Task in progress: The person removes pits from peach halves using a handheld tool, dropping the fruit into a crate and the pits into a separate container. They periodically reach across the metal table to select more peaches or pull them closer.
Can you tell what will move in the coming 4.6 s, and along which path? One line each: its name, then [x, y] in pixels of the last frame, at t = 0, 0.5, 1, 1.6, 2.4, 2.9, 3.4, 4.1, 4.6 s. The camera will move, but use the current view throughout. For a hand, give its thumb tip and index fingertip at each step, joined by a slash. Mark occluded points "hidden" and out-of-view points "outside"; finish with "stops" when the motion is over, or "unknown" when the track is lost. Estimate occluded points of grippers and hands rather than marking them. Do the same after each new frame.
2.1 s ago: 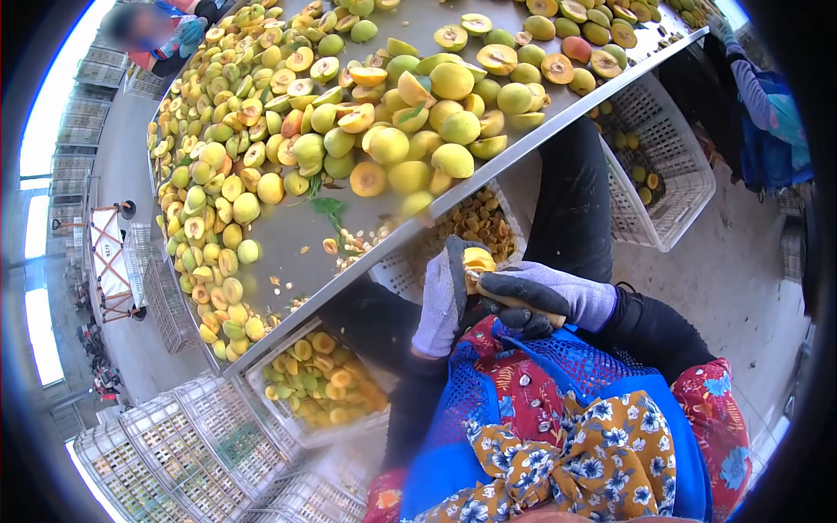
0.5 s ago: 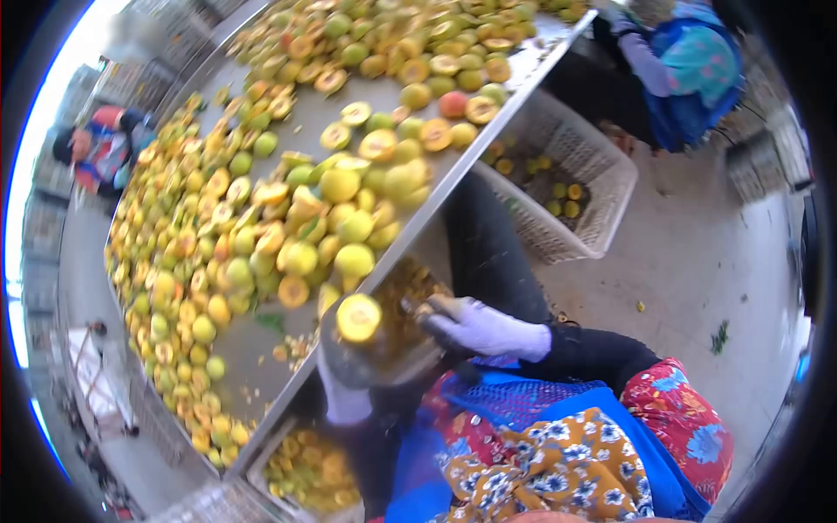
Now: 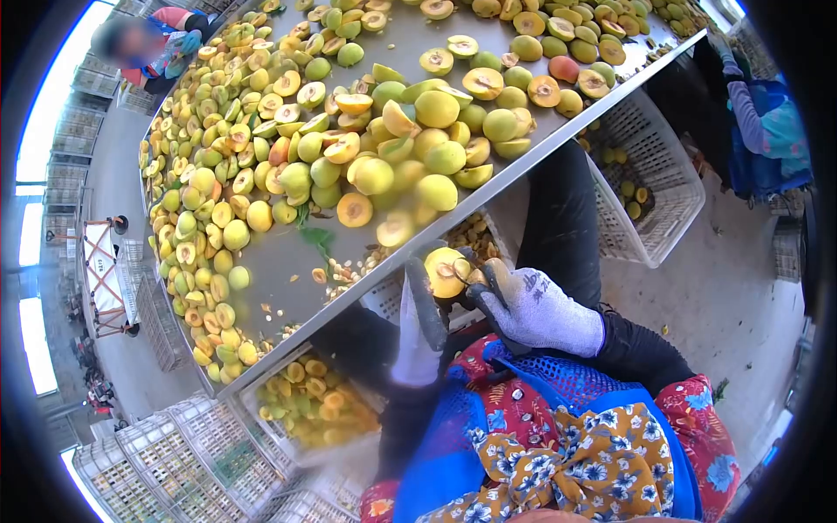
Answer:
wooden-handled pitting tool: [481, 280] [477, 276] [510, 307] [528, 315] [499, 302] [461, 273] [458, 294] [502, 316] [507, 309]
yellow peach half: [445, 272] [452, 267] [466, 265] [494, 281] hidden hidden hidden hidden hidden
yellow peach half: [395, 230] [395, 230] [395, 230] [395, 230] [395, 230] [410, 257] [434, 284] [464, 279] [481, 280]
left hand: [409, 262]/[440, 246] [421, 260]/[441, 247] [452, 268]/[454, 247] [480, 277]/[492, 262] [368, 246]/[346, 242] [385, 243]/[394, 228] [404, 272]/[422, 258] [453, 271]/[457, 262] [467, 264]/[482, 265]
right hand: [478, 298]/[492, 283] [474, 292]/[488, 274] [486, 285]/[484, 312] [498, 282]/[485, 294] [483, 278]/[482, 307] [460, 294]/[468, 278] [457, 312]/[475, 295] [479, 293]/[490, 321] [492, 287]/[498, 321]

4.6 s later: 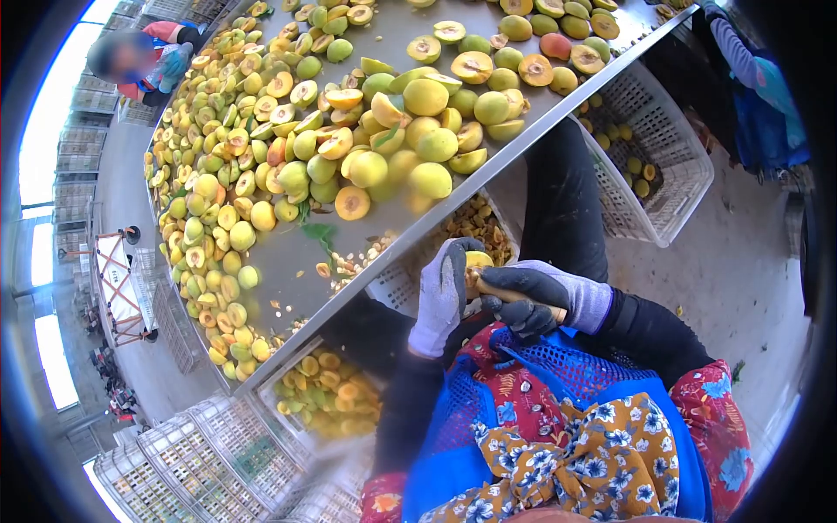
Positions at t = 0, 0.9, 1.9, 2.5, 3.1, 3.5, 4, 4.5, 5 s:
wooden-handled pitting tool: [505, 294] [484, 284] [489, 286] [488, 288] [491, 265] [468, 287] [475, 304] [490, 309] [498, 307]
yellow peach half: [352, 203] [352, 203] [429, 267] [438, 293] [419, 296] [436, 286] [445, 281] [454, 277] [468, 282]
left hand: [461, 250]/[479, 250] [311, 348]/[292, 354] [452, 267]/[423, 249] [452, 288]/[427, 272] [437, 285]/[413, 277] [395, 278]/[432, 266] [418, 274]/[440, 263] [436, 271]/[447, 265] [450, 268]/[469, 273]
right hand: [488, 272]/[495, 307] [469, 266]/[468, 291] [467, 263]/[472, 298] [467, 261]/[474, 296] [473, 258]/[482, 278] [470, 304]/[481, 286] [460, 297]/[468, 317] [472, 293]/[467, 312] [476, 290]/[483, 315]

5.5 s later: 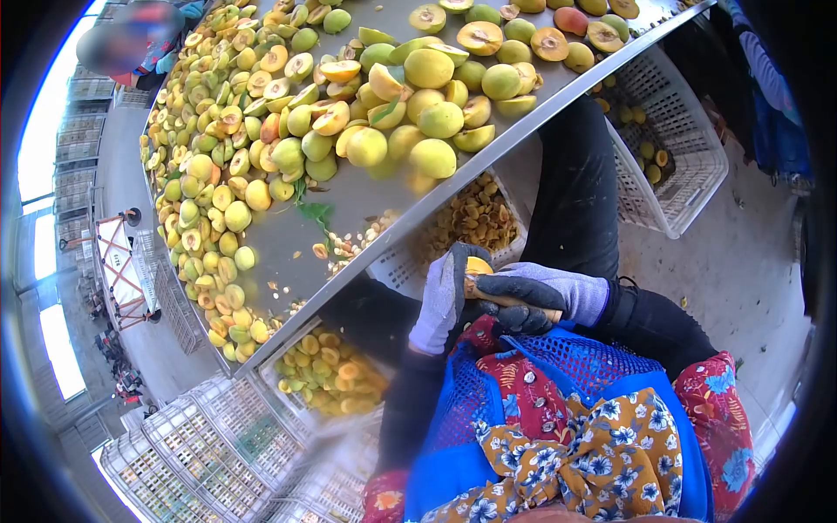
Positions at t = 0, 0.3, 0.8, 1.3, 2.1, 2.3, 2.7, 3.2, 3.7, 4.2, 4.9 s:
wooden-handled pitting tool: [504, 298] [488, 284] [499, 275] [480, 244] [461, 274] [465, 270] [483, 294] [517, 336] [498, 307] [490, 270] [479, 247]
yellow-green peach half: [366, 146] [366, 146] [366, 146] [373, 206] [432, 257] [444, 257] [442, 262] [468, 299] [463, 258] [316, 343] hidden
orange-fleshed peach half: hidden hidden hidden [358, 145] [358, 145] [358, 145] [358, 145] [358, 145] [358, 145] [358, 145] [377, 201]
left hand: [465, 255]/[482, 259] [476, 277]/[473, 260] [317, 312]/[292, 304] [359, 202]/[368, 179] [407, 256]/[420, 240] [414, 251]/[430, 239] [426, 266]/[426, 246] [438, 308]/[466, 275] [429, 256]/[459, 242] [324, 333]/[303, 329] [376, 196]/[363, 188]
right hand: [483, 281]/[490, 309] [484, 303]/[497, 284] [476, 266]/[486, 284] [480, 255]/[487, 255] [460, 302]/[454, 286] [473, 289]/[474, 276] [475, 322]/[458, 298] [492, 302]/[502, 343] [481, 280]/[485, 318] [472, 253]/[471, 281] [477, 264]/[484, 258]

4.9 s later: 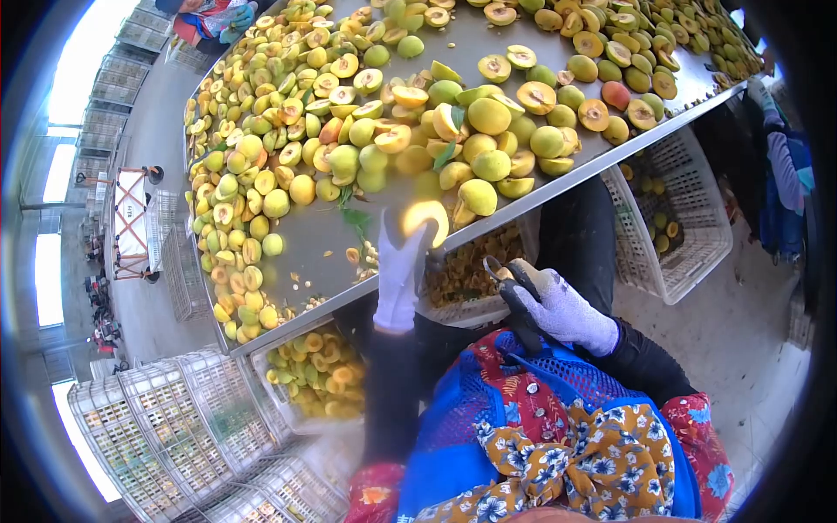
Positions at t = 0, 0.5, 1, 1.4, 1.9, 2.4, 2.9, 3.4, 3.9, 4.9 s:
wooden-handled pitting tool: [507, 278] [475, 303] [498, 331] [505, 339] [513, 329] [514, 328] [513, 327] [515, 317] [498, 285] [522, 327]
orange-fleshed peach half: [426, 222] [455, 297] [469, 295] [481, 296] [488, 301] [488, 303] [460, 295] hidden hidden hidden
yellow-green peach half: [477, 197] [477, 197] [477, 197] [477, 197] [477, 197] [477, 197] [477, 197] [477, 197] [461, 259] [496, 290]
left hand: [429, 218]/[416, 209] [423, 275]/[459, 274] [445, 284]/[456, 279] [462, 279]/[469, 280] [479, 280]/[488, 285] [485, 290]/[489, 286] [445, 288]/[448, 278] [451, 238]/[443, 204] [429, 238]/[458, 238] [477, 275]/[499, 275]
right hand: [504, 292]/[509, 289] [474, 321]/[490, 306] [485, 304]/[487, 336] [485, 310]/[491, 338] [499, 307]/[500, 334] [500, 308]/[500, 335] [500, 303]/[499, 334] [503, 292]/[498, 323] [498, 301]/[512, 289] [509, 299]/[511, 332]

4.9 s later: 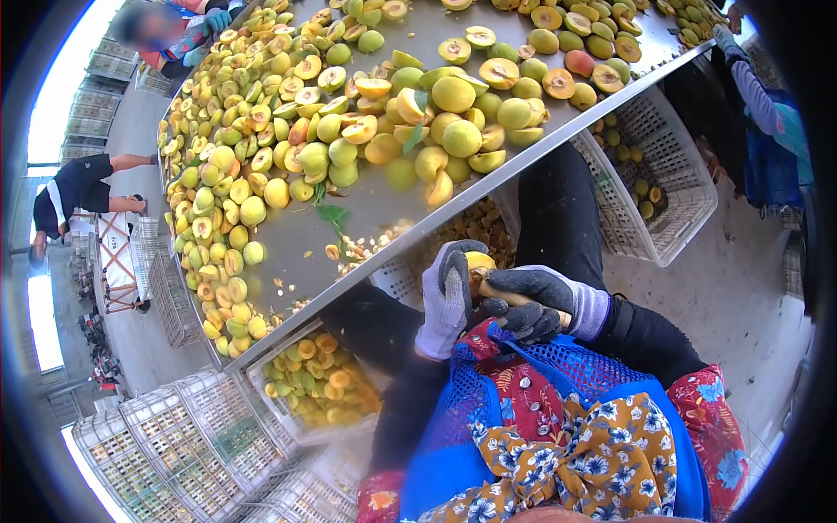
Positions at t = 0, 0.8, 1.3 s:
yellow-green peach half: [479, 265] [480, 279] [396, 312]
left hand: [455, 250]/[479, 249] [498, 312]/[472, 254] [393, 315]/[380, 298]
right hand: [492, 271]/[499, 305] [485, 311]/[495, 296] [481, 284]/[485, 304]

